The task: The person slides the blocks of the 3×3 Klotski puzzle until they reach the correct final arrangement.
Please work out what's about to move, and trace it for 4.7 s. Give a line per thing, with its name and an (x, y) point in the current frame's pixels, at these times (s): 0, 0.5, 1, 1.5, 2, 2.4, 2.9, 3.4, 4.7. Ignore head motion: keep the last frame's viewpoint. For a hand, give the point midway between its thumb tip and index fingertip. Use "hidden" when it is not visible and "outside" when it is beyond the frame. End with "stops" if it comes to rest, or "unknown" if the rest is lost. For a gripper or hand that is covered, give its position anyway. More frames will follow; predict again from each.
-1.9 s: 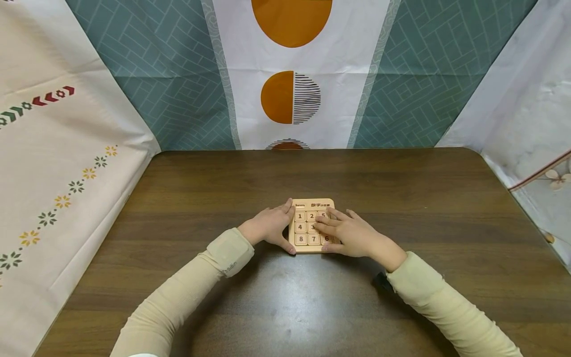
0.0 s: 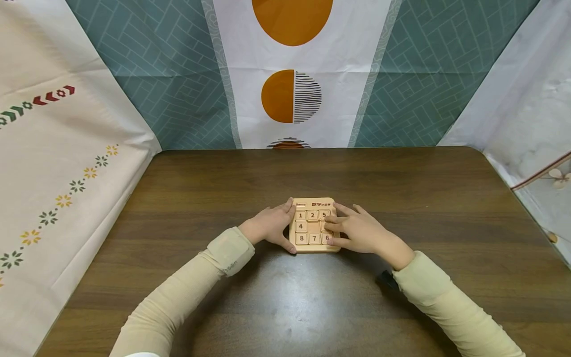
wooden number 1 tile: (301, 215) (301, 215) (301, 215) (301, 215) (301, 215) (301, 220) (301, 227) stops
wooden number 2 tile: (312, 215) (312, 215) (312, 215) (312, 215) hidden hidden hidden (306, 217) (301, 216)
wooden number 4 tile: (301, 226) (301, 226) (301, 226) (310, 227) hidden hidden hidden (313, 227) (313, 227)
right hand: (322, 235) (316, 239) (321, 237) (311, 242) (305, 234) (301, 236) (306, 235) (308, 230) (309, 230)

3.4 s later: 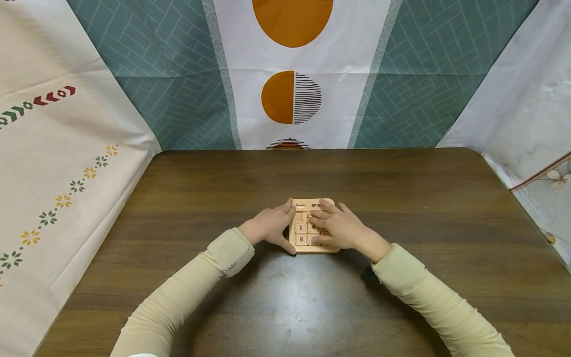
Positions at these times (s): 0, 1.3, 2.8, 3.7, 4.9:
wooden number 5 tile: (320, 216) (320, 216) (320, 216) (320, 216) (313, 228)
right hand: (307, 230) (308, 230) (313, 242) (317, 235) (313, 241)

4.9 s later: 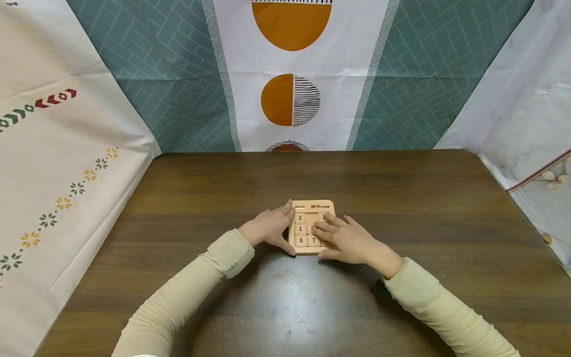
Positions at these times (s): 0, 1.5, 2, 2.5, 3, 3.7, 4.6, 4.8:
wooden number 1 tile: (301, 229) (301, 229) (301, 229) (300, 221) stops
wooden number 2 tile: (300, 218) hidden (312, 217) stops

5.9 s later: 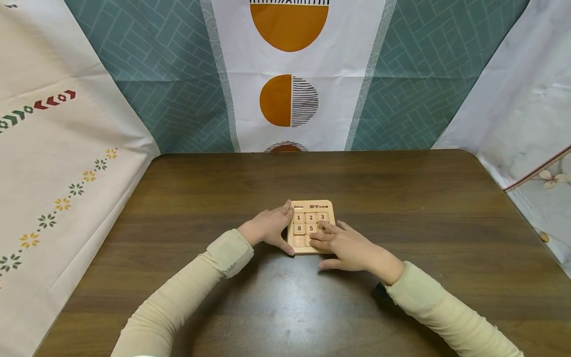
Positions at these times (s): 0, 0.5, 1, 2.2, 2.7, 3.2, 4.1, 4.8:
wooden number 4 tile: hidden (323, 227) (323, 227) (323, 227) (324, 232) (324, 236) hidden (324, 239)
wooden number 5 tile: (311, 228) (311, 228) (311, 228) (311, 228) (311, 228) (311, 228) (312, 226) (324, 227)

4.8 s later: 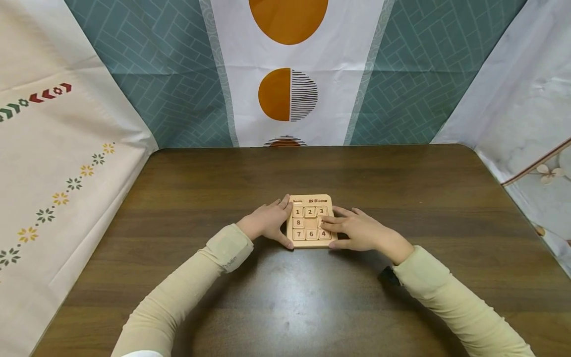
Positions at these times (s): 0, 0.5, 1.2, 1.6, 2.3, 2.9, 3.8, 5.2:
wooden number 4 tile: (323, 234) (323, 234) (323, 234) (323, 234) (318, 233) (312, 233) stops
wooden number 6 tile: (311, 234) (311, 234) (311, 224) (311, 222) (311, 222) (311, 222) (311, 222) (323, 222)
right hand: (323, 236) (315, 248) (312, 240) (316, 239) (321, 248) (316, 246) (323, 243) (324, 239)

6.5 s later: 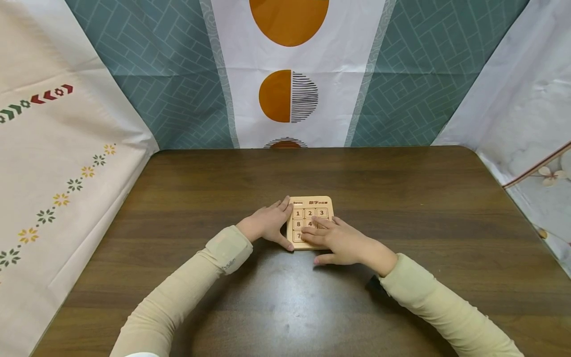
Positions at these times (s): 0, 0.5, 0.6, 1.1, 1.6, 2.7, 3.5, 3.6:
wooden number 7 tile: (299, 236) (308, 235) (310, 235) (312, 235) (312, 235) (312, 235) hidden hidden
wooden number 8 tile: (299, 224) (299, 224) (299, 224) (299, 224) (299, 225) (299, 236) stops
right hand: (305, 249) (307, 252) (309, 252) (313, 247) (299, 238) (312, 240) (305, 242) (303, 241)

